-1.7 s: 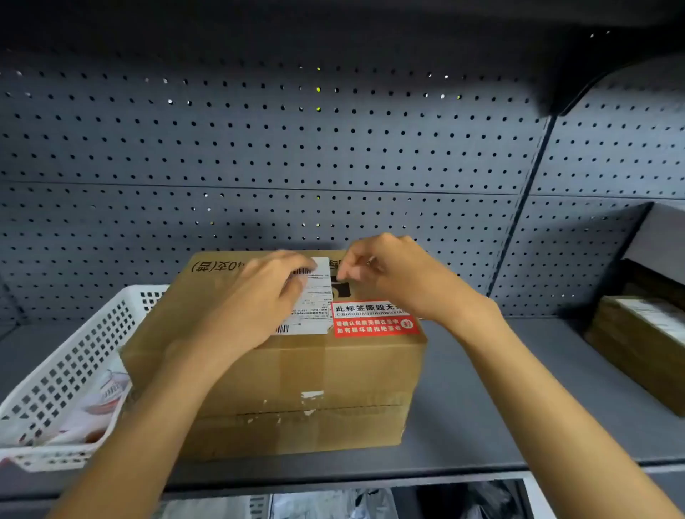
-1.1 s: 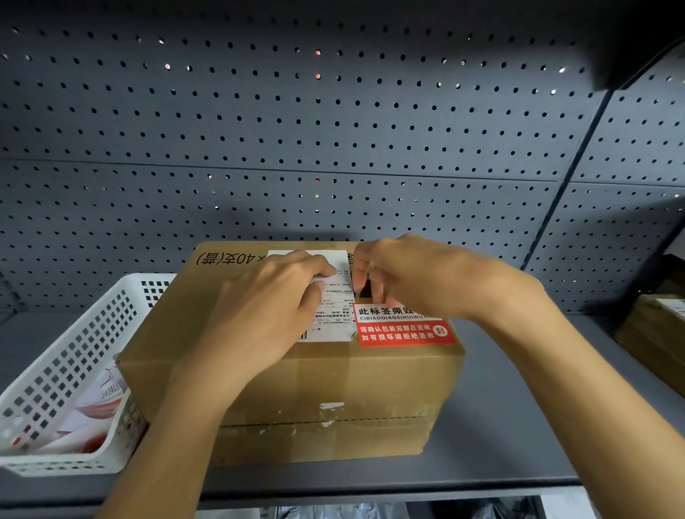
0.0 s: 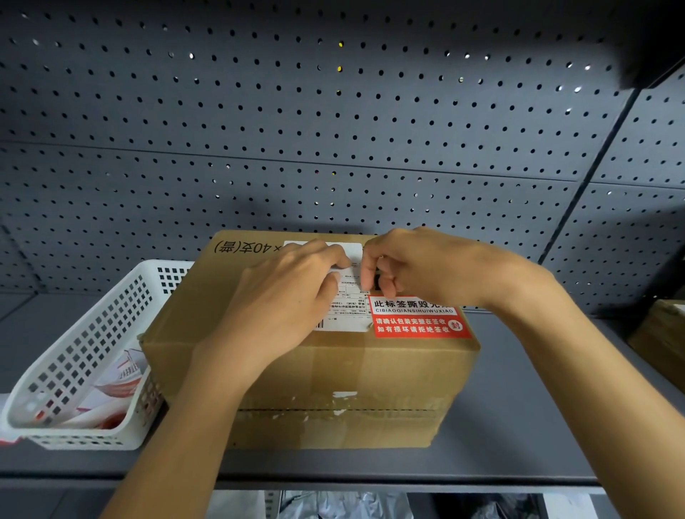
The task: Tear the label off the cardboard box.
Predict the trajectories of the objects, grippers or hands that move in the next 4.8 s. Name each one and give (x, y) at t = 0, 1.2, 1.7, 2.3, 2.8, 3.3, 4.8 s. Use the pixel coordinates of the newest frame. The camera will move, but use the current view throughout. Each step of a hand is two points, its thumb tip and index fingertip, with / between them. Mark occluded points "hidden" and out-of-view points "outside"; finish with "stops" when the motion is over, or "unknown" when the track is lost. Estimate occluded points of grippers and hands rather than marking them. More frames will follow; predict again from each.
red and white seal label: (420, 318) (420, 318) (420, 318) (420, 318) (420, 318) (405, 321) (390, 310)
right hand: (395, 265)/(368, 288) (388, 278)/(378, 282) (413, 278)/(372, 287) (401, 281)/(374, 281) (403, 286)/(373, 291) (372, 290)/(374, 292) (366, 332)/(416, 320)

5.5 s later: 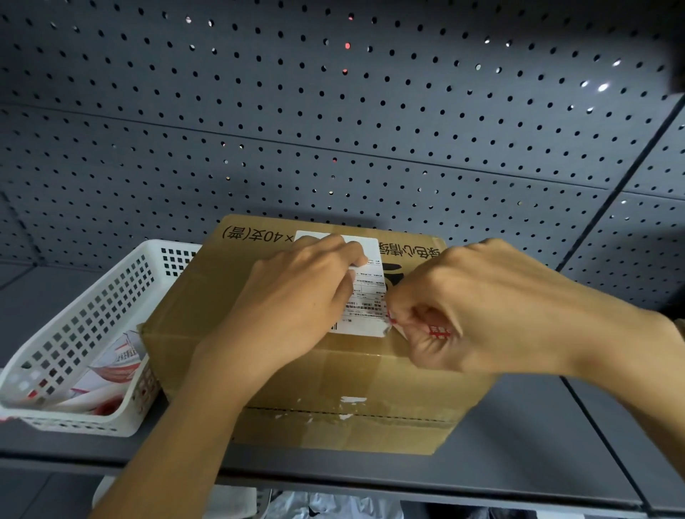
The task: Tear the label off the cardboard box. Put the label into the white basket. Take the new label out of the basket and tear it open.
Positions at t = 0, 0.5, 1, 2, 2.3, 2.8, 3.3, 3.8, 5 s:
red and white seal label: (433, 330) (441, 329) (445, 324) (384, 259) (95, 251) outside outside (15, 332) outside
left hand: (354, 259)/(369, 243) (354, 257)/(369, 247) (359, 261)/(368, 252) (296, 219)/(329, 201) (75, 258)/(112, 245) (4, 313)/outside (9, 326)/outside (26, 336)/(21, 317) outside/(6, 355)
right hand: (429, 330)/(448, 325) (411, 315)/(439, 322) (426, 289)/(467, 323) (390, 219)/(398, 247) (134, 261)/(162, 250) outside outside/(12, 319) (53, 351)/(30, 307) outside

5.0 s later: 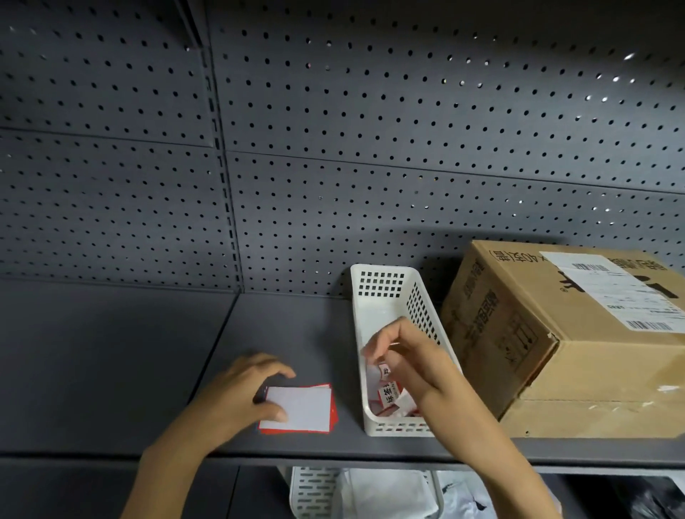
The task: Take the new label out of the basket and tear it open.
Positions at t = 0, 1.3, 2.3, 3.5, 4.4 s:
red and white seal label: hidden (292, 407) (298, 403) (333, 360) (371, 345)
white sheet with red edge: (298, 408) (296, 362) (372, 339) hidden hidden
left hand: (286, 414)/(298, 374) (285, 353)/(277, 343) (290, 417)/(291, 385) (295, 344)/(297, 362) (367, 313)/(360, 339)
right hand: (387, 354)/(375, 363) (315, 345)/(318, 336) (352, 347)/(333, 335) (345, 326)/(338, 318) (375, 315)/(383, 352)

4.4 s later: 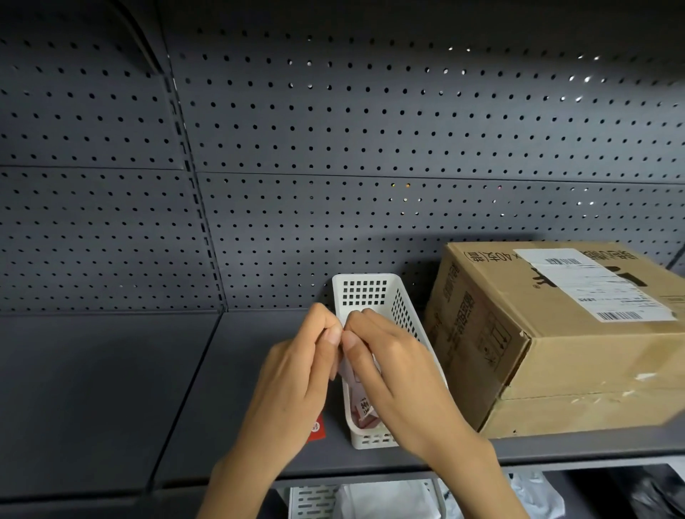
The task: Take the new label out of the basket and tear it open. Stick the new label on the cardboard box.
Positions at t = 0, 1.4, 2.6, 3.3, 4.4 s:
red and white seal label: (345, 358) (348, 342) (509, 326) (594, 348) outside
white label backing paper: hidden (342, 356) (396, 404) stops
left hand: (337, 326)/(333, 353) (321, 340)/(322, 369) (370, 383)/(373, 368) (424, 337)/(434, 328) outside
right hand: (347, 328)/(357, 365) (362, 336)/(365, 368) (548, 303)/(539, 346) (614, 313)/(622, 359) outside

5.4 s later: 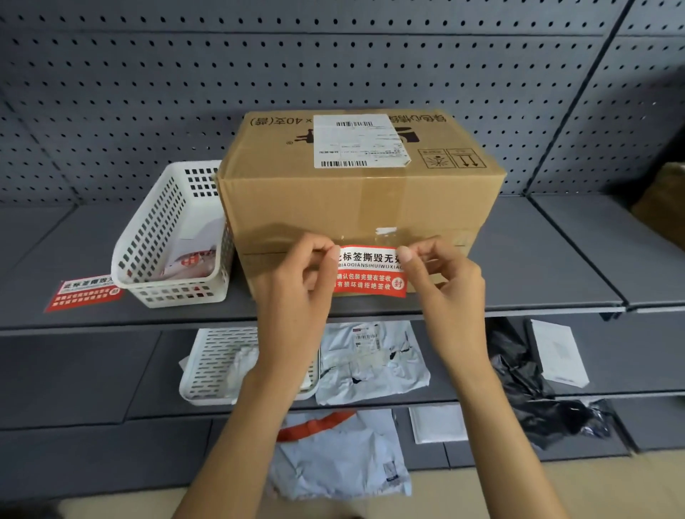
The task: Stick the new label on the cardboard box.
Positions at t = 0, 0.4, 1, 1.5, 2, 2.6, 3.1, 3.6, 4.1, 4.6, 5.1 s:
brown cardboard box: (359, 201) (359, 201) (359, 201) (359, 201) (359, 201) (359, 201) (359, 201) (369, 178) stops
red and white seal label: (368, 272) (371, 260) (370, 247) (365, 243) (365, 242) (360, 239) (384, 84) stops
left hand: (333, 247)/(333, 253) (332, 238)/(331, 247) (334, 225)/(327, 238) (331, 225)/(323, 237) (335, 224)/(322, 242) (335, 221)/(313, 239) (309, 208)/(243, 170) (302, 122)/(259, 67) (310, 90)/(299, 80) (386, 122)/(381, 79) (389, 107)/(386, 78)
right hand: (403, 246)/(400, 262) (401, 237)/(403, 243) (403, 224)/(410, 237) (399, 226)/(404, 241) (399, 224)/(407, 241) (395, 222)/(407, 241) (428, 211)/(459, 211) (466, 151)/(469, 121) (437, 82)/(426, 91) (372, 96)/(364, 92) (383, 123)/(371, 111)

